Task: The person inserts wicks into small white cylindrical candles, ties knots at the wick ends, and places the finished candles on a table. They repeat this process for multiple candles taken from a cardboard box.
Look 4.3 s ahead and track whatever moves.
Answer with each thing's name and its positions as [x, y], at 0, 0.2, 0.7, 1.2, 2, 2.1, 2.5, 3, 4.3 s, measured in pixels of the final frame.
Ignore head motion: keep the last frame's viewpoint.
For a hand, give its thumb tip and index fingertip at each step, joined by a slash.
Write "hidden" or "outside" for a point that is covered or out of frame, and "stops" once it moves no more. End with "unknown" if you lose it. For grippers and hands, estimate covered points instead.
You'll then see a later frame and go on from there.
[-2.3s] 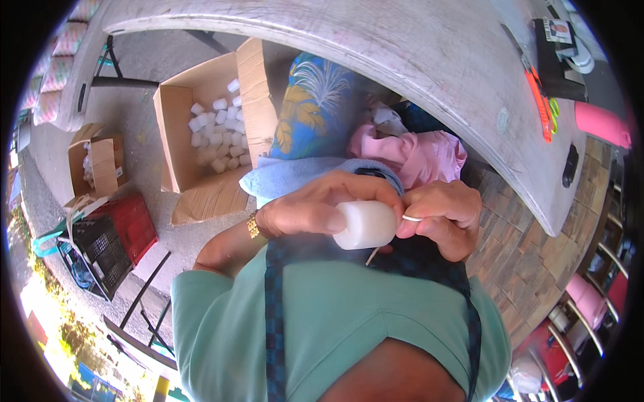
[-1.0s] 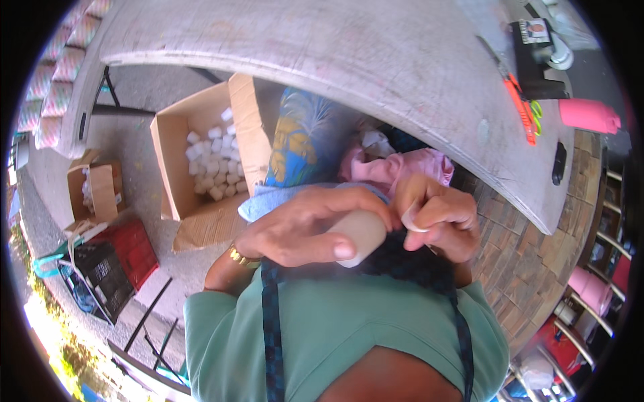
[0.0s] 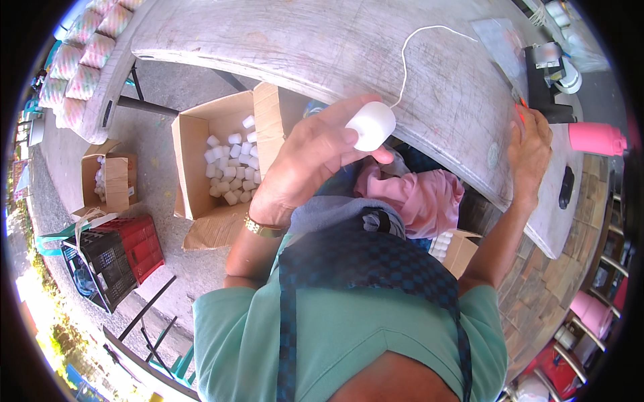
white cylindrical candle: [370, 126] [366, 128] [342, 130] [347, 126] [346, 110] [343, 111] [321, 119] outside hidden
white wick string: [411, 37] [411, 35] [406, 39] [404, 34] [396, 38] [392, 39] [397, 32] [397, 32] [419, 51]
orange utility knife: [517, 98] [519, 105] [513, 150] [404, 157] [413, 163] [414, 164] [419, 167] [522, 104] [522, 104]
left hand: [354, 126]/[378, 106] [364, 136]/[372, 107] [354, 142]/[354, 104] [351, 133]/[355, 96] [356, 136]/[364, 105] [353, 133]/[366, 104] [328, 123]/[330, 84] outside [267, 180]/[253, 170]
right hand: [519, 125]/[523, 106] [520, 120]/[527, 103] [514, 132]/[525, 109] [390, 166]/[404, 116] [386, 160]/[373, 108] [380, 153]/[368, 97] [427, 178]/[419, 120] [463, 115]/[458, 78] [407, 97]/[412, 94]

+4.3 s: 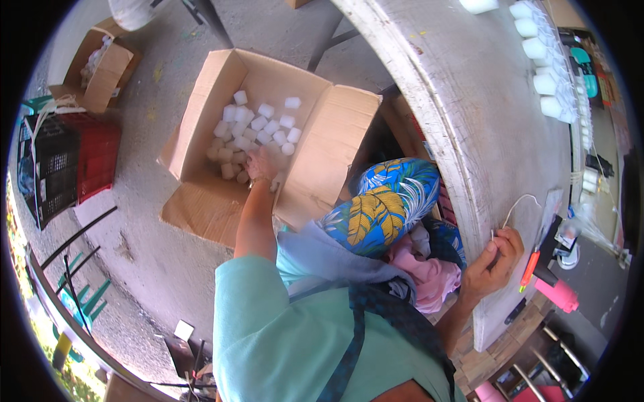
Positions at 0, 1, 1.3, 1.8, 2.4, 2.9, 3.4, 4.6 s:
white wick string: [517, 202] [499, 225] [507, 273] [510, 280] [504, 276] [504, 273] [508, 271] [457, 249]
white cylindrical candle: hidden [346, 144] [454, 272] [484, 305] [483, 262] [483, 269] [492, 280] [474, 249]
left hand: [270, 167]/[260, 148] [358, 157]/[349, 122] [450, 277]/[480, 255] [475, 324]/[508, 279] [474, 237]/[495, 249] [488, 249]/[498, 244] [498, 269]/[501, 250] [478, 253]/[481, 217]
right hand: [497, 241]/[498, 237] [482, 265]/[490, 263] [488, 318]/[498, 319] [496, 339]/[500, 340] [501, 323]/[509, 325] [503, 318]/[509, 322] [503, 315]/[509, 315] [483, 263]/[492, 266]

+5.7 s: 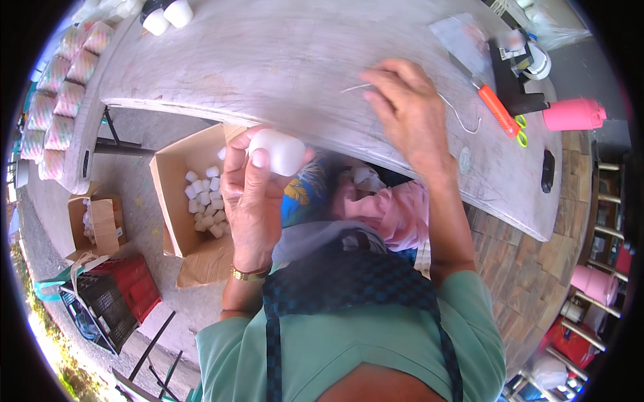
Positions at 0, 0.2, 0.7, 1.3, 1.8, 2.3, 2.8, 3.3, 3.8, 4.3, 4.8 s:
white wick string: [448, 105] [434, 92] [341, 127] [305, 169] [307, 166] [314, 165] [321, 163] [331, 166] [336, 162] [377, 118] [344, 188]
white cylindrical candle: [278, 153] [273, 151] [290, 154] [291, 155] [288, 156] [286, 158] [284, 156] [286, 154] [293, 158] [298, 160] [302, 162]
left hand: [254, 150]/[266, 128] [249, 149]/[264, 129] [237, 147]/[287, 120] [250, 150]/[281, 123] [256, 155]/[281, 123] [269, 168]/[274, 125] [274, 163]/[268, 123] [284, 167]/[258, 116] [292, 176]/[257, 113] [308, 179]/[264, 113] [321, 182]/[261, 116]
right hand: [391, 89]/[391, 80] [364, 87]/[367, 88] [330, 151]/[339, 142] [312, 162]/[315, 154] [310, 157]/[318, 153] [309, 160]/[316, 153] [327, 164]/[331, 154] [339, 162]/[345, 151] [334, 164]/[339, 151] [336, 162]/[339, 155] [342, 164]/[351, 158]

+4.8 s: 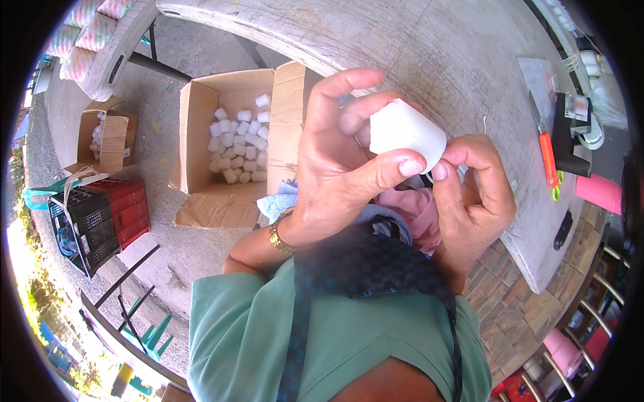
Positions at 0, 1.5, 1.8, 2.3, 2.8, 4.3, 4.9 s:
white wick string: [429, 178] [443, 172] [426, 148] [379, 144] [408, 127] [460, 192] [458, 200]
white cylindrical candle: [408, 136] outside outside stops
white cylindrical candle: hidden hidden hidden hidden hidden [419, 165] [411, 137]
left hand: [422, 164]/[371, 70] outside [421, 150]/[424, 123] [269, 107]/[277, 123] [275, 162]/[264, 165] [402, 169]/[424, 120] [386, 125]/[408, 93]
right hand: [432, 154]/[449, 151] [473, 153]/[479, 157] [437, 134]/[439, 136] [390, 140]/[392, 138] [423, 135]/[414, 119] [477, 183]/[493, 181] [488, 184]/[501, 176]

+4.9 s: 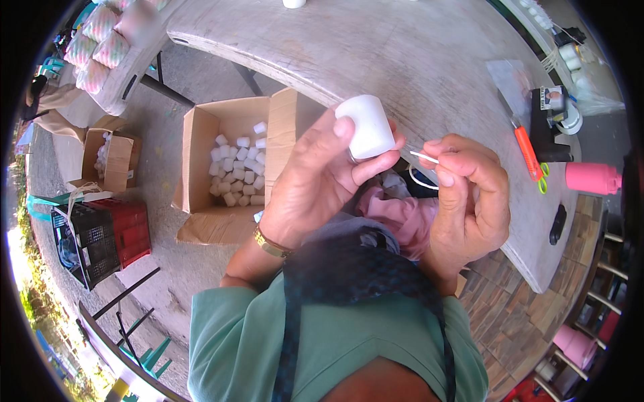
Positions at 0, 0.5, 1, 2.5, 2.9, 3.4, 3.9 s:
white wick string: [417, 177] [403, 154] [388, 174] [409, 183] [439, 159] [431, 86] [466, 135]
white cylindrical candle: [365, 127] [380, 136] [365, 128] [399, 142] [435, 123] [447, 111] [456, 83]
left hand: [348, 122]/[372, 101] [342, 117]/[385, 122] [354, 128]/[359, 94] [413, 163]/[393, 110] [437, 116]/[436, 93] [437, 66]/[434, 65] [470, 94]/[479, 57]
right hand: [443, 160]/[451, 149] [421, 152]/[429, 146] [398, 159]/[399, 142] [420, 160]/[440, 148] [440, 156]/[462, 132] [455, 138]/[465, 114] [488, 148]/[495, 145]

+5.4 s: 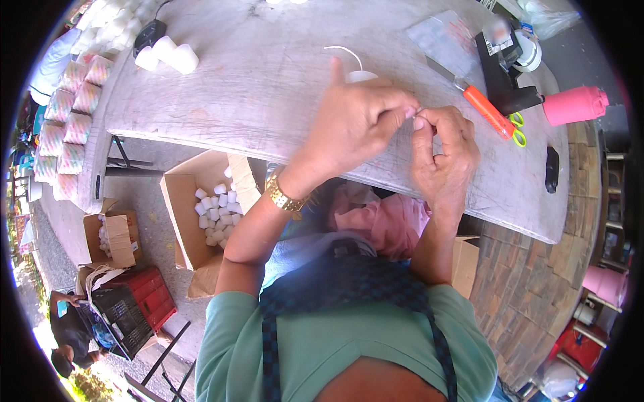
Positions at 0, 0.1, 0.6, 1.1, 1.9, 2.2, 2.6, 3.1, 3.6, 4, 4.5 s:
white wick string: [352, 53] [355, 55] [364, 58] [362, 57] [365, 57] [416, 110] [419, 115] [415, 118] [413, 118] [415, 117] [422, 117]
left hand: [410, 113]/[410, 110] [410, 118]/[413, 112] [406, 110]/[406, 111] [400, 105]/[403, 103] [406, 96]/[409, 99] [408, 106]/[415, 104] [406, 109]/[405, 108] [404, 106]/[402, 108] [401, 104]/[401, 105] [401, 101]/[400, 104] [409, 106]/[411, 104]
right hand: [420, 122]/[422, 117] [424, 119]/[426, 117] [417, 115]/[424, 107] [414, 106]/[418, 103] [417, 107]/[422, 104] [430, 113]/[437, 111] [431, 127]/[447, 127] [425, 141]/[442, 139] [423, 134]/[438, 134] [439, 133]/[450, 118] [438, 138]/[452, 125]

